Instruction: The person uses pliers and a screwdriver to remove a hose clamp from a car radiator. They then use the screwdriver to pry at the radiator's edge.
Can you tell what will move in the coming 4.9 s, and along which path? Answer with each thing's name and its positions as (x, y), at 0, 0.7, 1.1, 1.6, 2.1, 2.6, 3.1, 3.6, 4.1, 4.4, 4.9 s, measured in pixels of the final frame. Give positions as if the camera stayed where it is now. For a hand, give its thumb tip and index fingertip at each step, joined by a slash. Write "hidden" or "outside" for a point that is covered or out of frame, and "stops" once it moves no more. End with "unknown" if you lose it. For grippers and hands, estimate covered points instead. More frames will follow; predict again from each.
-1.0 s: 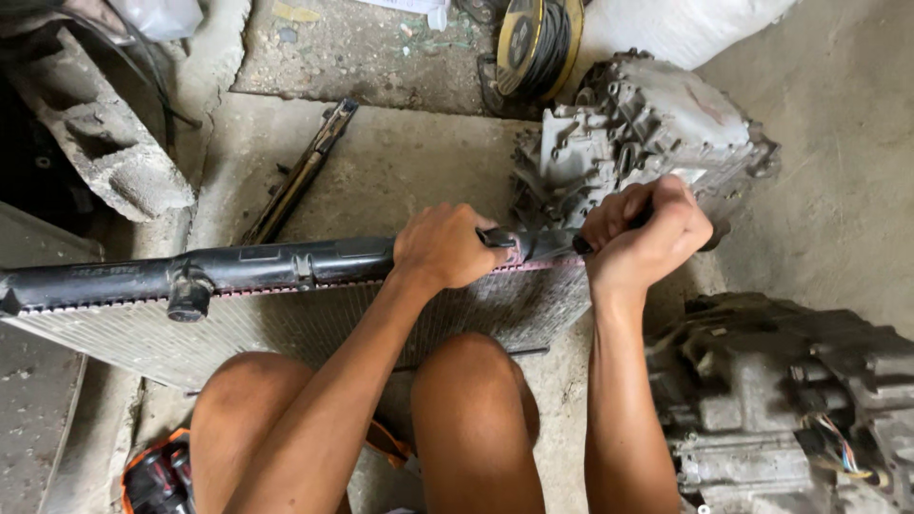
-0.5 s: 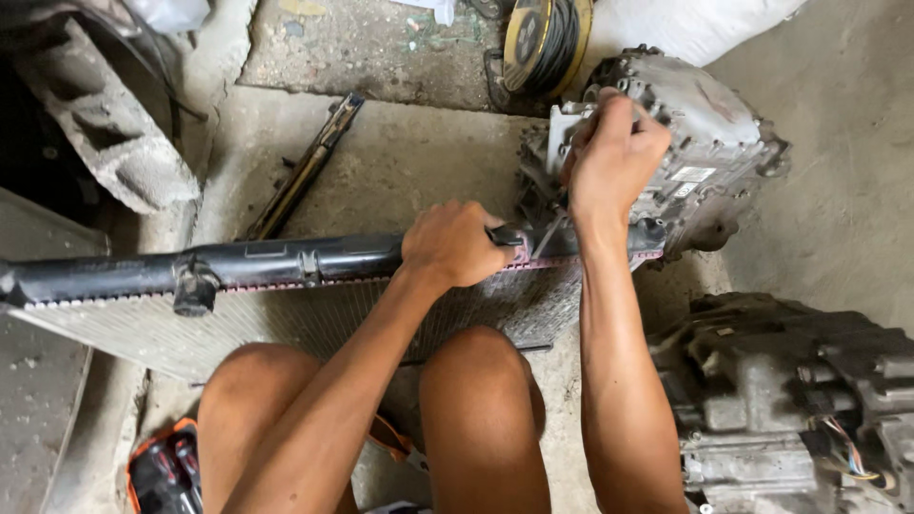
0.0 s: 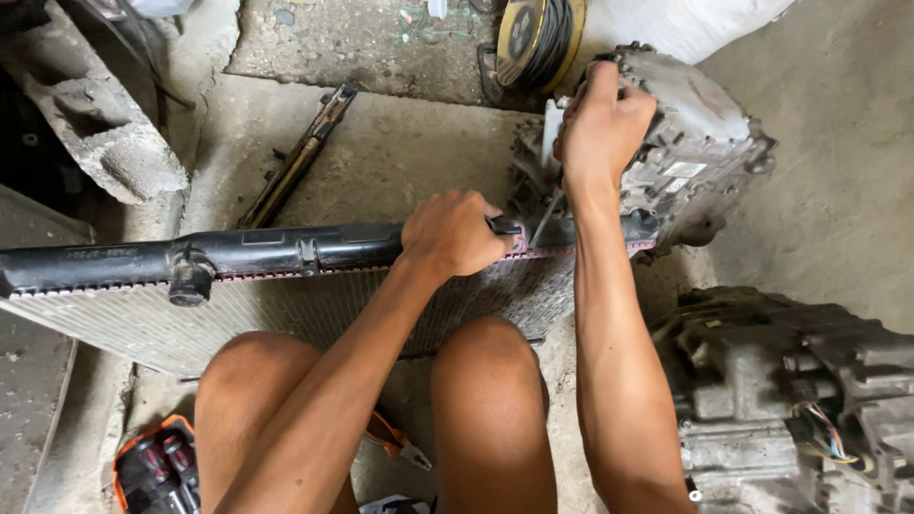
black-handled screwdriver: (563, 178) (580, 205) (576, 193) (562, 171) (586, 190) (575, 183) (562, 165) (559, 162) (576, 177) (578, 180) (591, 192)
right hand: (606, 67)/(588, 112) (645, 117)/(613, 159) (636, 98)/(602, 149) (605, 49)/(582, 98) (656, 96)/(619, 144) (633, 74)/(601, 128) (603, 44)/(578, 97) (591, 43)/(569, 93) (631, 66)/(598, 107) (637, 70)/(603, 107) (660, 96)/(629, 131)

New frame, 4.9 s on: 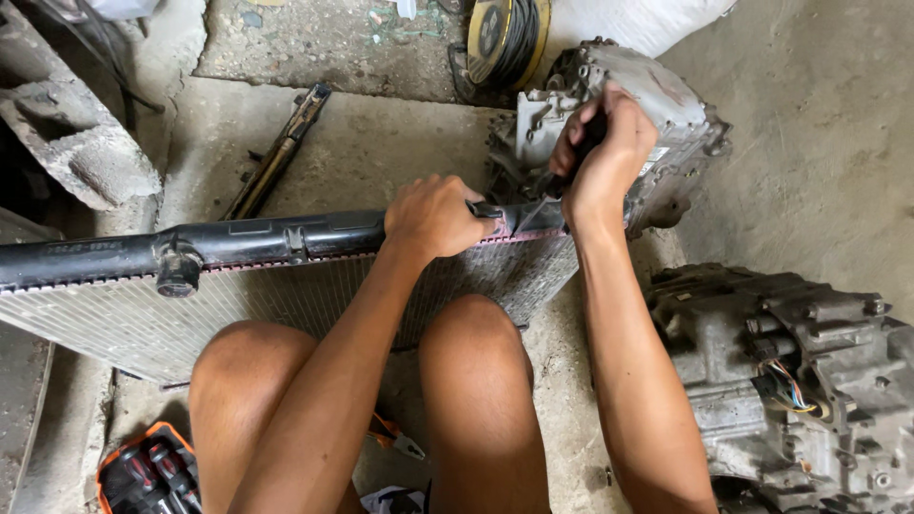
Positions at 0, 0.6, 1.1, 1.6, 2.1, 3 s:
right hand: (620, 86)/(593, 120) (600, 88)/(605, 129) (625, 88)/(608, 140) (616, 86)/(591, 140) (596, 88)/(585, 137) (599, 74)/(581, 126)

